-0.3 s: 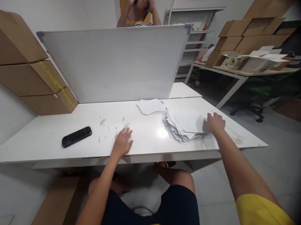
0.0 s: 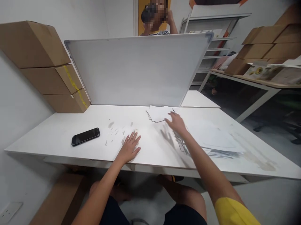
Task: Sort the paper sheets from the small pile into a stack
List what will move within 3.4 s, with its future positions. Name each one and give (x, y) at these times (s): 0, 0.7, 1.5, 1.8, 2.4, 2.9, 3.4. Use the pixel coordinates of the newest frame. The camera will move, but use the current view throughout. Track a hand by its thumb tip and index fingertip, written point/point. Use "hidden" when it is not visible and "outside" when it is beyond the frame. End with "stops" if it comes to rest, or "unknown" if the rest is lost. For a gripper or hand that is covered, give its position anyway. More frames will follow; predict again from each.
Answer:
small bundle of white paper sheets: (159, 113) (159, 111) (153, 161) (155, 166) (149, 169) (146, 172) (143, 174)
white printed paper sheet: hidden hidden (156, 161) (157, 167) (155, 167) (138, 138) (121, 135)
left hand: (140, 148)/(141, 137) (138, 145)/(139, 137) (134, 168)/(142, 161) (140, 171)/(140, 167) (132, 172)/(133, 170) (133, 178)/(134, 173) (133, 177)/(133, 174)
right hand: (159, 119)/(162, 114) (165, 118)/(164, 114) (176, 163)/(171, 158) (179, 167)/(179, 163) (182, 168)/(180, 165) (162, 139)/(162, 134) (139, 129)/(140, 126)

